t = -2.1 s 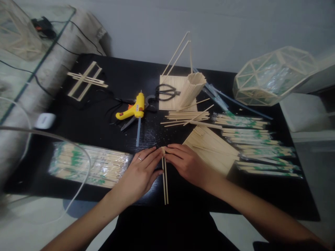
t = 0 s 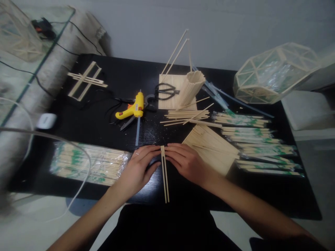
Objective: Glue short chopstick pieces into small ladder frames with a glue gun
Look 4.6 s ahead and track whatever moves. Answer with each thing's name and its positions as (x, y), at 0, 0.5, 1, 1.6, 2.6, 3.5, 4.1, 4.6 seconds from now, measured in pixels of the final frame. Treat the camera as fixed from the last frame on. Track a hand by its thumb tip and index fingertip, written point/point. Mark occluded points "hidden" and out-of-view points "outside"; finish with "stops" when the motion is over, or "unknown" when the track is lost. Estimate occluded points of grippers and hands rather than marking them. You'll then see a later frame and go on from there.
left hand: (159, 161)/(163, 153) (160, 156)/(164, 153) (160, 152)/(162, 154) (160, 152)/(162, 155) (159, 158)/(163, 150) stops

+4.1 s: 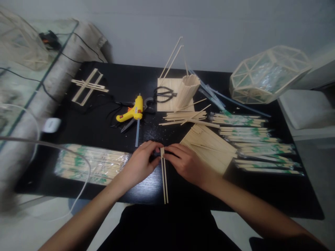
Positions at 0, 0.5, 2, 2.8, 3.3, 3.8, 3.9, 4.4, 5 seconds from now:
two-rail chopstick ladder frame: (164, 176) (164, 175) (165, 175) (164, 175) (167, 174) (162, 174) (160, 174) (160, 167) (160, 159)
left hand: (158, 156)/(163, 148) (158, 157)/(161, 155) (159, 157)/(161, 155) (158, 158)/(162, 152) (169, 161)/(157, 160) (164, 160)/(160, 161) (163, 160)/(158, 162) (167, 161)/(164, 163) (170, 156)/(170, 157)
right hand: (170, 157)/(161, 157) (169, 158)/(161, 156) (168, 156)/(161, 156) (167, 156)/(162, 157) (195, 135)/(193, 138) (197, 137)/(192, 139) (196, 136)/(191, 138) (190, 137)/(183, 135) (177, 152)/(177, 154)

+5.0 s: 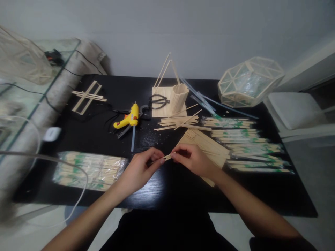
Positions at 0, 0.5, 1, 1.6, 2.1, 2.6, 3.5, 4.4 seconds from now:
two-rail chopstick ladder frame: (156, 163) (160, 164) (162, 163) (167, 147) (162, 170) (165, 166) stops
yellow hot glue gun: (130, 118) (130, 118) (130, 118) (130, 118) (130, 118) (130, 118) (128, 113) (143, 132)
short chopstick piece: hidden hidden hidden hidden (179, 148) (179, 142) (168, 140) (169, 140)
left hand: (165, 159)/(165, 160) (167, 161)/(164, 166) (168, 162)/(165, 167) (144, 153)/(143, 154) (164, 145)/(157, 153) (137, 117)/(139, 115) (129, 122)/(128, 112) (143, 137)/(142, 144)
right hand: (171, 155)/(171, 157) (168, 158)/(169, 160) (168, 160)/(170, 162) (189, 137)/(192, 145) (175, 153)/(171, 147) (175, 147)/(180, 139) (164, 147)/(168, 138) (165, 149)/(168, 137)

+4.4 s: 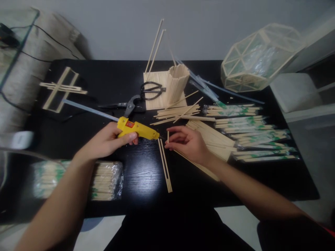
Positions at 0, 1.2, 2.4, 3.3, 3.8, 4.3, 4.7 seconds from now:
yellow hot glue gun: (135, 130) (139, 132) (137, 131) (136, 129) (128, 118) (122, 111) (124, 112)
short chopstick piece: (168, 137) (167, 139) (166, 141) (166, 141) (170, 135) (163, 142) (162, 142)
left hand: (137, 135)/(136, 143) (139, 138)/(134, 147) (138, 136)/(131, 145) (136, 134)/(129, 143) (134, 126)/(128, 133) (118, 122)/(120, 109) (118, 124)/(122, 111)
right hand: (165, 148)/(166, 132) (165, 151)/(165, 133) (164, 152)/(164, 135) (164, 152)/(163, 136) (167, 145)/(168, 130) (163, 150)/(160, 137) (161, 149)/(159, 138)

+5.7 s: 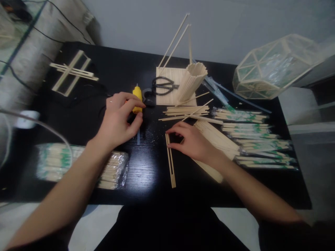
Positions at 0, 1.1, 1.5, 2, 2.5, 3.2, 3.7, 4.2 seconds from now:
left hand: (140, 114)/(145, 109) (162, 132)/(160, 135) (166, 130)/(163, 132) (167, 132)/(164, 133) (166, 132)/(164, 133) (165, 123)/(162, 127) (159, 132)/(163, 134) (160, 133)/(163, 134)
right hand: (168, 145)/(165, 134) (170, 156)/(169, 149) (169, 159)/(168, 148) stops

